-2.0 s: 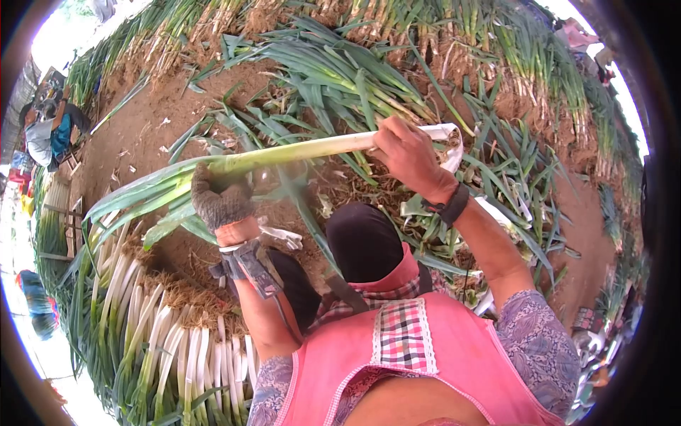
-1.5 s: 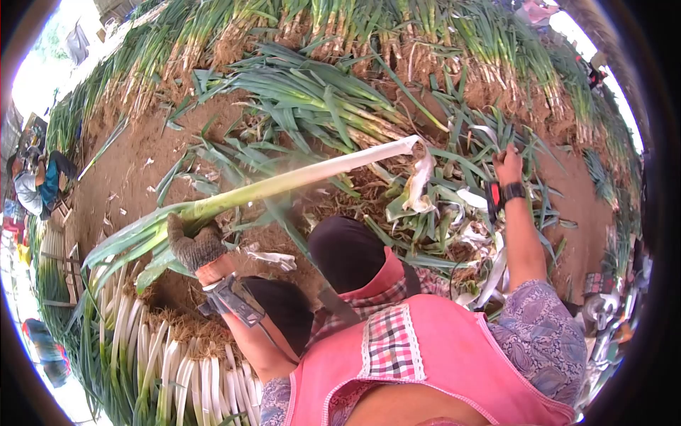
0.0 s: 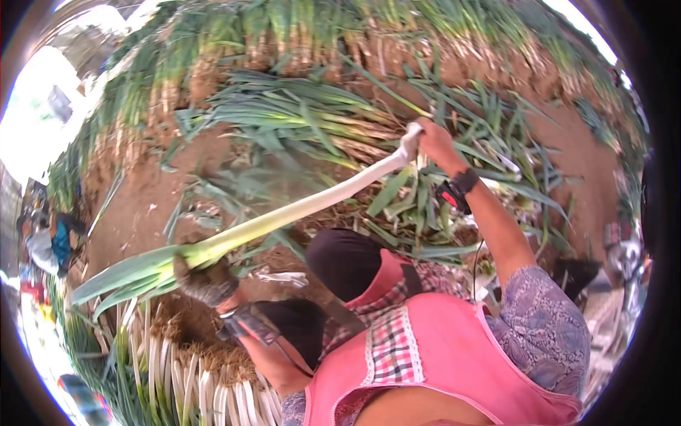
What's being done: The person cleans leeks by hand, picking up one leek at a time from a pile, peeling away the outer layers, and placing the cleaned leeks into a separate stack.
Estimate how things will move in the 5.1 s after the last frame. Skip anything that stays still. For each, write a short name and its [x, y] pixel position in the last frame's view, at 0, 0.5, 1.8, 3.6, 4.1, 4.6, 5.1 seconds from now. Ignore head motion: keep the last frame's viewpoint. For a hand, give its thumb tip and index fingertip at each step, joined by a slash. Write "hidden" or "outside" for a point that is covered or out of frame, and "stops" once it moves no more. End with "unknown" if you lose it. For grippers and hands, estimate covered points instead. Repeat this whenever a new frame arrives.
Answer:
long leek with full green leaves: [243, 233] [251, 234] [218, 243] [218, 209] [254, 193] [274, 203] [223, 222]
left hand: [175, 261]/[180, 241] [196, 247]/[202, 229] [176, 254]/[176, 247] [244, 214]/[240, 198] [275, 216]/[273, 204] [248, 202]/[245, 197] [187, 240]/[188, 227]
right hand: [417, 135]/[412, 131] [404, 149]/[401, 148] [462, 153]/[461, 148] [262, 223]/[254, 209] [299, 213]/[300, 197] [482, 125]/[475, 120] [405, 127]/[400, 116]

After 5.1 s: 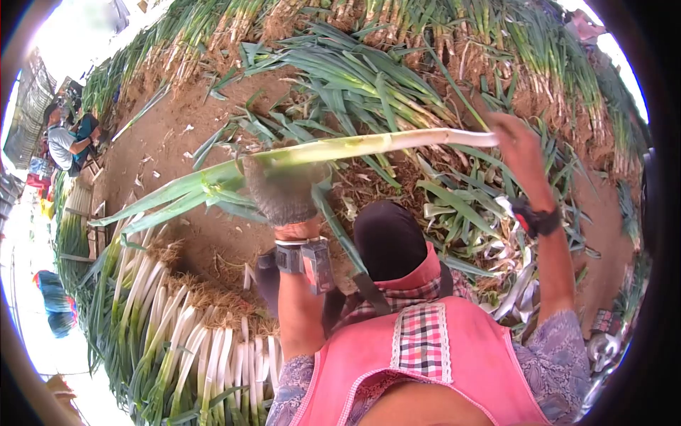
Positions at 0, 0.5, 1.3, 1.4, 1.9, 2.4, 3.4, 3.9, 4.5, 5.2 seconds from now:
long leek with full green leaves: [298, 155] [282, 165] [269, 168] [261, 171] [262, 163] [273, 154] [285, 169] [291, 178] [295, 173] [297, 169]
left hand: [250, 162]/[253, 149] [248, 167]/[256, 152] [224, 173]/[228, 166] [233, 171]/[235, 165] [305, 167]/[284, 139] [290, 150]/[286, 143] [275, 154]/[282, 152] [238, 161]/[246, 160] [225, 168]/[242, 168] [214, 173]/[224, 172]
right hand: [500, 136]/[496, 124] [367, 172]/[376, 167] [569, 165]/[563, 161] [554, 134]/[547, 129] [271, 153]/[263, 144] [463, 56]/[457, 50] [416, 13]/[398, 6] [388, 190]/[389, 175] [443, 209]/[444, 212] [502, 192]/[502, 182]

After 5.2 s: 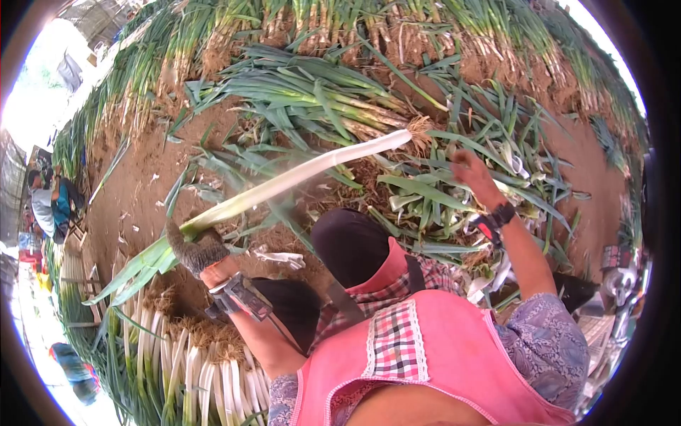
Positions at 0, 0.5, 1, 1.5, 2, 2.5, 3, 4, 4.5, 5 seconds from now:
long leek with full green leaves: [245, 200] [221, 215] [218, 217] [217, 206] [168, 317] outside [224, 423] hidden hidden hidden
left hand: [167, 225]/[179, 221] [179, 221]/[184, 222] [172, 231]/[181, 227] [152, 246]/[161, 235] [135, 364]/[128, 349] outside outside [151, 259]/[154, 245] [211, 201]/[211, 190] [202, 215]/[204, 206]
right hand: [455, 168]/[454, 158] [411, 154]/[399, 150] [458, 133]/[453, 134] [473, 167]/[477, 158] [426, 121]/[422, 123] [446, 151]/[440, 153] [449, 151]/[445, 154] [423, 210]/[423, 209] [368, 178]/[367, 176] [379, 169]/[378, 154]

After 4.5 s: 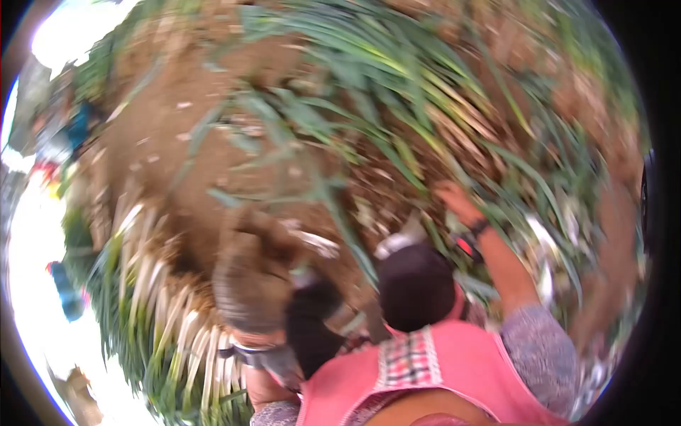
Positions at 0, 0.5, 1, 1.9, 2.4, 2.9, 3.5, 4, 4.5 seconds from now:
leek with short broken leaves: [404, 115] [404, 115] [415, 124] [434, 157] [364, 145] [287, 161] [293, 167] [262, 157] [302, 166]
left hand: [251, 241]/[252, 210] [233, 248]/[237, 224] [238, 267]/[243, 240] [285, 257]/[294, 228] [366, 240]/[374, 213] [287, 241]/[307, 212] [257, 238]/[274, 215] [170, 244]/[186, 231] [195, 245]/[230, 227]
right hand: [442, 193]/[439, 187] [448, 175]/[452, 157] [444, 177]/[453, 162] [486, 222]/[494, 211] [501, 255]/[518, 242] [403, 239]/[413, 205] [500, 154]/[491, 149] [581, 241]/[583, 241] [486, 258]/[503, 256]

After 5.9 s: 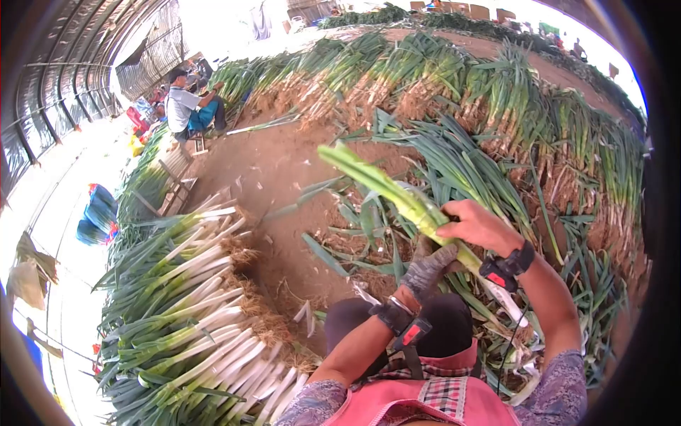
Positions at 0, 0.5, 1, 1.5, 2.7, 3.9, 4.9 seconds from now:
leek with short broken leaves: [436, 227] [436, 245] [441, 246] [439, 255] [419, 246] [439, 262] [435, 244]
left hand: [450, 243]/[447, 230] [432, 230]/[435, 215] [441, 232]/[442, 218] [428, 229]/[419, 222] [387, 222]/[404, 216] [341, 215]/[365, 219] [331, 211]/[356, 215]
right hand: [442, 234]/[443, 222] [444, 243]/[444, 239] [455, 255]/[466, 246] [555, 289]/[555, 288] [462, 268]/[466, 265] [590, 306]/[591, 305] [544, 295]/[552, 288]

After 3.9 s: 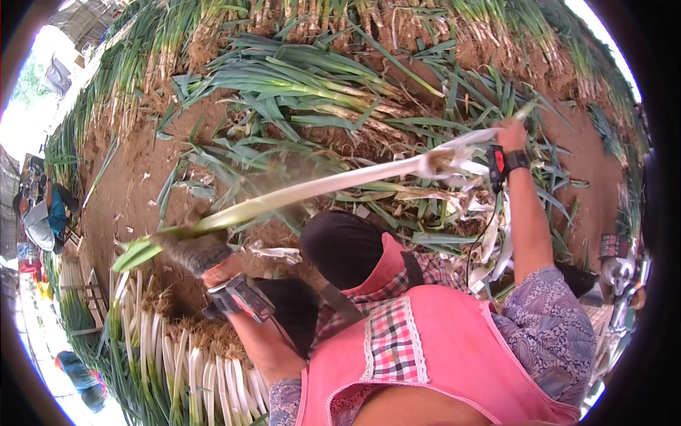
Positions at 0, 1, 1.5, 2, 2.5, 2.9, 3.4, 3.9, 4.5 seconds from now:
leek with short broken leaves: [271, 201] [246, 196] [224, 224] [213, 211] [276, 177] [260, 227] [228, 257] [195, 398] [193, 404]
left hand: [145, 242]/[169, 223] [130, 253]/[155, 231] [133, 267]/[152, 250] [136, 264]/[153, 247] [192, 251]/[210, 234] [223, 238]/[201, 221] [203, 315]/[170, 304] outside [228, 335]/[214, 329]
right hand: [504, 124]/[505, 123] [439, 142]/[444, 130] [450, 141]/[448, 141] [445, 188]/[446, 183] [358, 113]/[310, 98] [337, 180]/[279, 148] [291, 233]/[223, 210] [336, 185]/[324, 181] [215, 248]/[213, 251]

